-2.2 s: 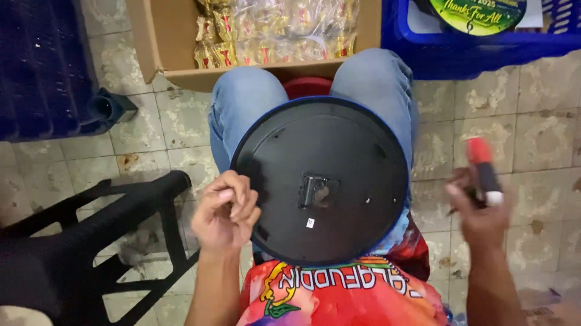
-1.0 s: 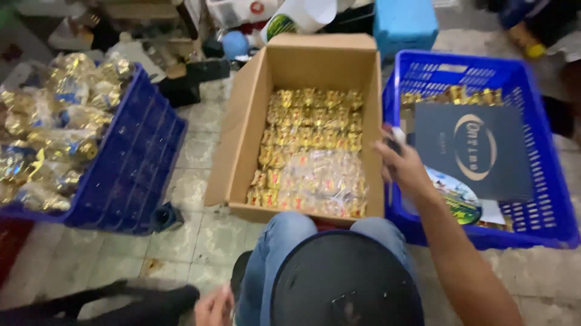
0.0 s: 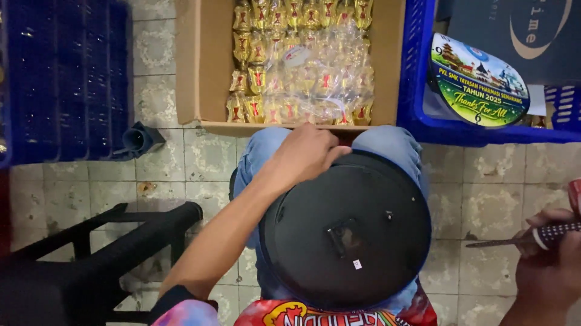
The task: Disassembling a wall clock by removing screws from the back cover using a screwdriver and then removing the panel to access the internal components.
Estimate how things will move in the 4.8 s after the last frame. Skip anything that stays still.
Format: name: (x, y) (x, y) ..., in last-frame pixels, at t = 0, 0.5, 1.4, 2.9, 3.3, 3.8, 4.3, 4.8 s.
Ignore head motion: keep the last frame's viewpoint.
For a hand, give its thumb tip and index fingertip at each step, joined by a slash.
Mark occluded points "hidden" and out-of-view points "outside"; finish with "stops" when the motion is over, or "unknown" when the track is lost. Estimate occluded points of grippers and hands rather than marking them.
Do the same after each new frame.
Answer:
red and black T-handle screwdriver: (554, 234) (502, 213) (396, 163) (346, 171) (343, 178) (366, 170) (376, 147) (356, 177)
round black clock back panel: (345, 231) (342, 236) (339, 237) (335, 240) (335, 242) stops
blue clock frame with clear cover: (346, 231) (344, 235) (338, 237) (334, 240) (335, 242) stops
left hand: (350, 150)/(323, 163) (260, 203)/(254, 230) (317, 166)/(322, 164) (325, 173)/(326, 171) (339, 186)/(343, 178) (336, 175)/(347, 178) (343, 171)/(347, 166) (327, 173)/(331, 167)
right hand: (569, 229)/(548, 218) (491, 222)/(475, 200) (382, 176)/(377, 162) (338, 188)/(346, 170) (348, 186)/(340, 160) (346, 177)/(339, 154) (338, 173)/(371, 146) (339, 184)/(360, 146)

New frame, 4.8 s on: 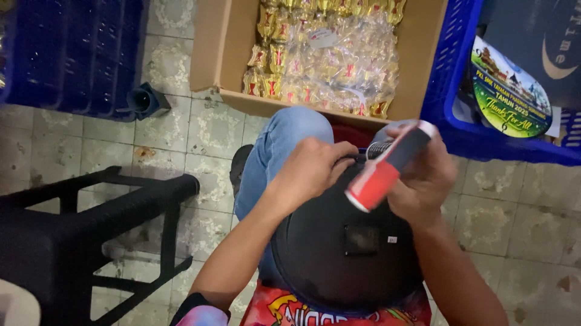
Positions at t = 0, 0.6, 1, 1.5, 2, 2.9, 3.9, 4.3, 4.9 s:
red and black T-handle screwdriver: (389, 163) (445, 157) (423, 142) (437, 146) (425, 150) (414, 164) (527, 175) (541, 198) (540, 211)
left hand: (349, 159)/(355, 153) (349, 163)/(354, 156) (346, 162)/(353, 157) (345, 159)/(354, 157) (347, 158)/(353, 158) (345, 160)/(352, 157) (336, 159)/(354, 158) (328, 162)/(344, 159) (355, 161)/(348, 162)
right hand: (371, 167)/(397, 132) (377, 147)/(403, 125) (388, 147)/(397, 139) (404, 151)/(412, 138) (394, 158)/(405, 147) (379, 163)/(405, 141) (492, 171)/(503, 153) (512, 193)/(527, 180) (510, 207)/(538, 191)

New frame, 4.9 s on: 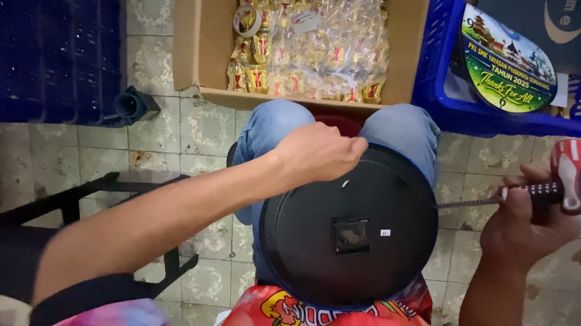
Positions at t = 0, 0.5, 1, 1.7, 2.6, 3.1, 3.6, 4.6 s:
red and black T-handle screwdriver: (549, 190) (557, 207) (546, 207) (534, 206) (531, 216) (535, 215) (522, 204) (500, 193)
round black clock back panel: (348, 224) (342, 228) (341, 230) (342, 230) (330, 229) (347, 225) stops
blue clock frame with clear cover: (349, 224) (343, 227) (341, 229) (343, 229) (331, 228) (347, 224) stops
left hand: (346, 150)/(339, 152) (342, 152)/(332, 156) (338, 153)/(335, 156) (334, 154)/(338, 153) (332, 148)/(321, 151) (366, 139)/(349, 149) (266, 151)/(274, 175) (342, 72)/(318, 73)
right hand: (516, 188)/(547, 168) (529, 203)/(538, 191) (518, 202)/(533, 191) (506, 203)/(527, 185) (506, 211)/(511, 204) (510, 215)/(514, 208) (496, 207)/(501, 205) (477, 194)/(490, 183)

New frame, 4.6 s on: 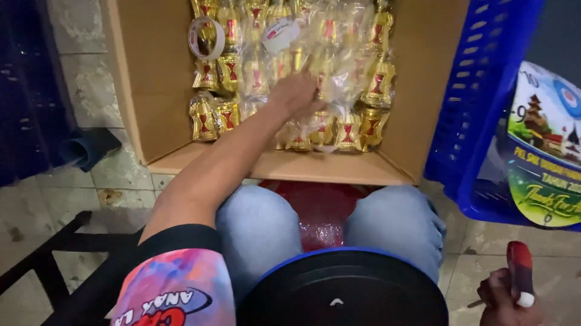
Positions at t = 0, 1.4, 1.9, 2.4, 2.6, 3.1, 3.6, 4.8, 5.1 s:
red and black T-handle screwdriver: (518, 274) (495, 258) (495, 258) (508, 271) (488, 254) hidden hidden hidden hidden
round black clock back panel: (340, 294) (340, 294) (340, 294) (340, 294) (340, 294) (346, 281) (349, 270) (368, 278) (362, 275)
blue clock frame with clear cover: (340, 292) (340, 292) (340, 292) (340, 292) (340, 292) (348, 290) (351, 300) outside outside
left hand: (332, 106)/(302, 105) (316, 91)/(318, 84) (325, 70)/(326, 83) (305, 74)/(314, 71) (296, 74)/(302, 80) (324, 290)/(326, 254) (291, 324)/outside outside outside
right hand: (491, 274)/(507, 254) (470, 263)/(471, 264) (471, 264)/(471, 264) (484, 273)/(481, 269) (470, 262)/(473, 255) (426, 230)/(429, 228) (493, 256)/(489, 256) outside/(460, 321) outside/(454, 311)

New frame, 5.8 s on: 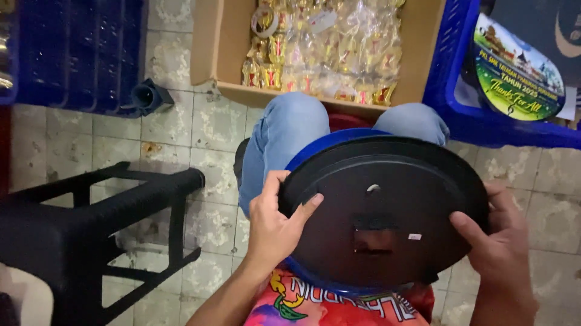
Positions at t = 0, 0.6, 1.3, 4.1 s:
round black clock back panel: (383, 213) (297, 153) (194, 171) (263, 122)
blue clock frame with clear cover: (360, 211) (367, 222) (364, 213) (328, 8)
left hand: (319, 196)/(295, 189) (200, 169)/(199, 163) (164, 170)/(188, 149) (222, 174)/(225, 147)
right hand: (454, 214)/(465, 189) (445, 205)/(433, 190) (433, 217)/(431, 202) (428, 34)/(396, 40)

